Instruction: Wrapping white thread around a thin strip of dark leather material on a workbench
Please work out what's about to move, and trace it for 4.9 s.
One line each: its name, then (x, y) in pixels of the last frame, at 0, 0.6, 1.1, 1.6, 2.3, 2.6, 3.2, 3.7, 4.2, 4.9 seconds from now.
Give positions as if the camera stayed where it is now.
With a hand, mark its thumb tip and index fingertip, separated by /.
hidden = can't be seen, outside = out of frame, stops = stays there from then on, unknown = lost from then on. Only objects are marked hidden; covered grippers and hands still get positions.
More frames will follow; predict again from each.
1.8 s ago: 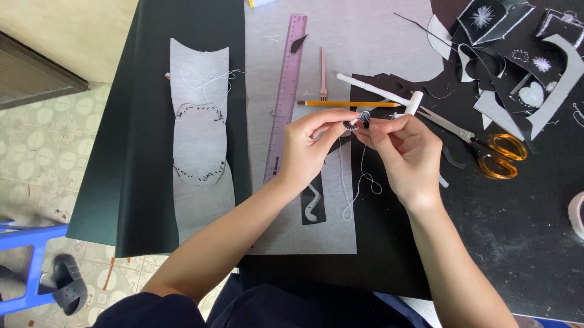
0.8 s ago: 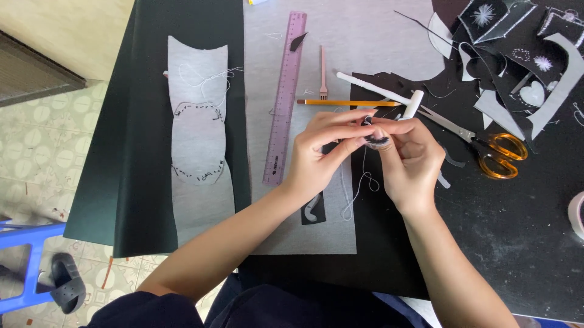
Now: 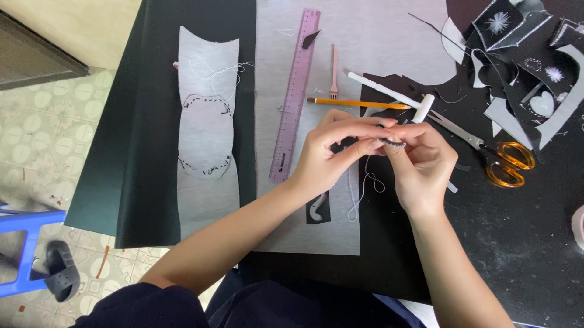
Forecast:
wavy dark leather strip with white stitching: (388, 140) (369, 130) (363, 130) (362, 117) (364, 114) (366, 114) (370, 117) (369, 118) (372, 121) (396, 141)
left hand: (383, 140)/(390, 131) (356, 114)/(355, 103) (361, 115)/(353, 91) (366, 124)/(370, 103) (364, 122)/(372, 102) (366, 121)/(374, 101) (369, 125)/(378, 105) (370, 126)/(381, 108) (369, 122)/(383, 108) (372, 144)/(385, 140)
right hand: (387, 133)/(386, 132) (408, 119)/(394, 127) (426, 118)/(420, 109) (409, 115)/(411, 102) (391, 123)/(393, 126) (387, 130)/(388, 133) (385, 129)/(386, 132) (384, 130)/(385, 134) (385, 128)/(385, 128) (388, 139)/(391, 139)

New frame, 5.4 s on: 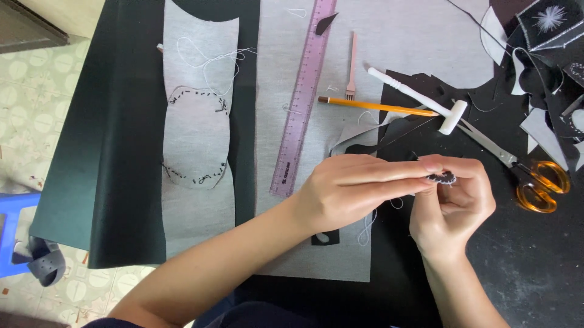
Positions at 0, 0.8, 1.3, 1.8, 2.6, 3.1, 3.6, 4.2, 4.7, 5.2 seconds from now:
wavy dark leather strip with white stitching: (440, 178) (438, 183) (381, 131) (389, 135) (413, 149) (416, 145) (414, 146) (410, 149) (396, 152) (406, 154)
white thread with needle: (373, 215) (371, 217) (384, 184) (388, 185) (392, 195) (391, 197) (390, 197) (386, 192) stops
left hand: (403, 174)/(426, 181) (404, 178)/(424, 185) (373, 125)/(367, 94) (383, 133)/(374, 100) (401, 154)/(397, 153) (409, 156)/(412, 160) (408, 156)/(401, 164) (398, 144)/(397, 124) (395, 138)/(395, 132) (416, 168)/(407, 135)
right hand: (427, 169)/(429, 166) (428, 174)/(426, 168) (465, 157)/(419, 137) (412, 147)/(401, 139) (426, 149)/(420, 151) (430, 148)/(426, 146) (428, 149)/(429, 143) (423, 143)/(420, 140) (420, 145)/(402, 154) (419, 139)/(404, 138)

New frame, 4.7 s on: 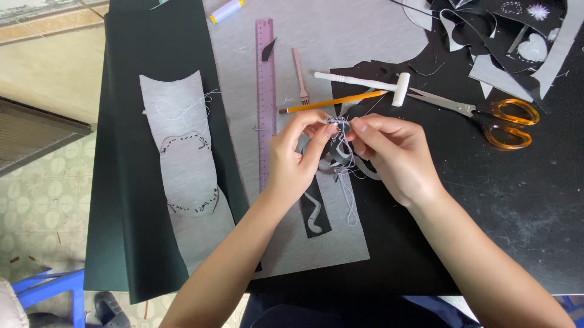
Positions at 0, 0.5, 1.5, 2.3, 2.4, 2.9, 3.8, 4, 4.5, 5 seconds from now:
wavy dark leather strip with white stitching: (339, 137) (348, 135) (336, 139) (345, 131) (344, 132) (351, 133) (353, 134) (354, 135) (316, 141) (321, 138)
white thread with needle: (347, 169) (350, 170) (342, 179) (340, 172) (340, 170) (343, 169) (349, 168) (350, 166) (367, 96) (346, 121)
left hand: (332, 126)/(331, 121) (354, 145)/(337, 121) (336, 132)/(339, 133) (341, 129)/(337, 122) (342, 129)/(339, 124) (347, 132)/(347, 117) (349, 131)/(354, 129) (350, 132)/(352, 131) (310, 114)/(314, 115) (321, 121)/(323, 124)
right hand: (359, 124)/(346, 137) (358, 120)/(348, 123) (350, 127)/(347, 125) (352, 134)/(346, 127) (364, 126)/(346, 129) (367, 122)/(353, 123) (372, 116)/(362, 117) (378, 111)/(367, 113) (474, 82)/(468, 96) (407, 98)/(401, 110)

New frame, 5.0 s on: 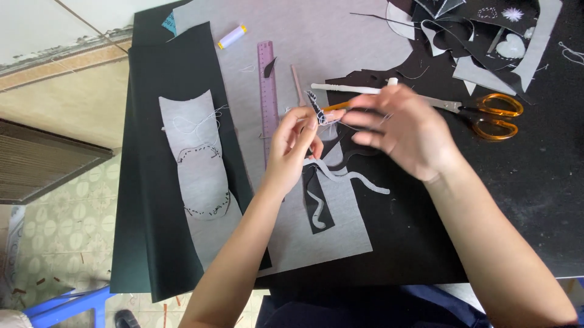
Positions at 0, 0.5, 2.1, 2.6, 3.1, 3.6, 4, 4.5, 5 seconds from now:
wavy dark leather strip with white stitching: (316, 137) (313, 137) (280, 154) (280, 153) (294, 152) (317, 134) (330, 136) (338, 138) (327, 141)
white thread with needle: (336, 120) (350, 130) hidden hidden (416, 146) (428, 138) (432, 137) stops
left hand: (314, 122)/(317, 125) (311, 118)/(314, 116) (260, 104)/(265, 104) (257, 104)/(262, 104) (282, 114)/(281, 107) (318, 123)/(317, 114) (330, 129)/(329, 126) (343, 135)/(341, 129) (321, 126)/(329, 125)
right hand: (386, 96)/(382, 106) (402, 92)/(398, 98) unknown

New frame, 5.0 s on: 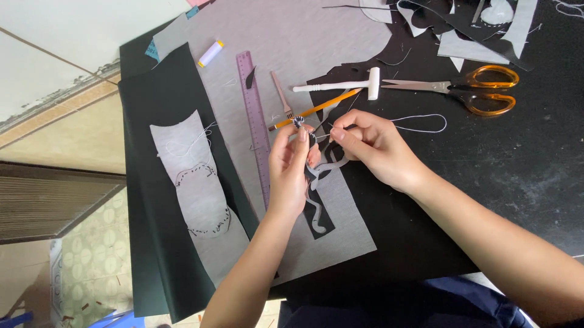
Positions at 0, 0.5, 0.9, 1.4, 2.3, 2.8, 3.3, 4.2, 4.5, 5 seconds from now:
wavy dark leather strip with white stitching: (312, 146) (315, 147) (314, 146) (308, 146) (308, 149) (305, 154) (321, 138) (328, 151) (316, 143) (319, 139)
white thread with needle: (418, 123) (416, 122) (428, 120) (404, 118) (407, 123) (384, 125) (414, 122) stops
left hand: (302, 132)/(311, 129) (307, 136)/(315, 134) (308, 133)/(308, 118) (302, 128)/(295, 109) (308, 136)/(278, 110) (285, 129)/(276, 106) (312, 136)/(312, 127) (320, 140)/(319, 126) (302, 133)/(293, 121) (303, 133)/(292, 120)
right hand: (338, 135)/(329, 139) (337, 134)/(333, 140) (368, 101)/(354, 106) (327, 148)/(319, 154) (331, 149)/(322, 144) (319, 177)/(309, 174) (326, 147)/(319, 143) (332, 145)/(321, 145) (328, 146)/(320, 144) (333, 139)/(325, 139)

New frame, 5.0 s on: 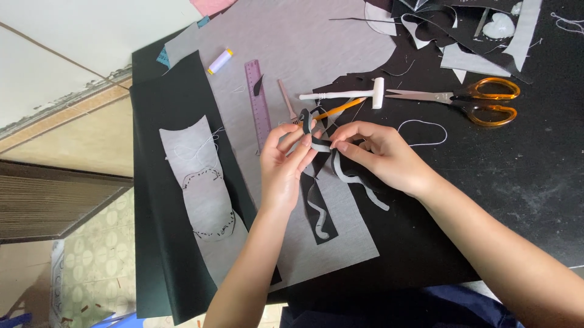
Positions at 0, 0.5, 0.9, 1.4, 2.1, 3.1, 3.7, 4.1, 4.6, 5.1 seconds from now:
wavy dark leather strip with white stitching: (324, 146) (324, 147) (321, 144) (315, 143) (332, 147) (305, 155) (300, 157) stops
white thread with needle: (416, 128) (415, 128) (415, 129) (426, 129) (422, 131) (371, 141) (363, 142) (358, 143) stops
left hand: (309, 139)/(298, 127) (305, 137)/(295, 129) (294, 134)/(283, 128) (283, 130)/(273, 125) (323, 148)/(308, 123) (273, 129)/(229, 113) (264, 129)/(224, 117) stops
right hand: (338, 145)/(330, 145) (336, 154)/(325, 163) (343, 169)/(332, 177) (355, 145)/(345, 145) (342, 151)/(335, 158) (341, 182)/(333, 186) (346, 188)/(335, 190) (347, 193)/(337, 194) (343, 198)/(334, 199) (348, 197)/(336, 197)

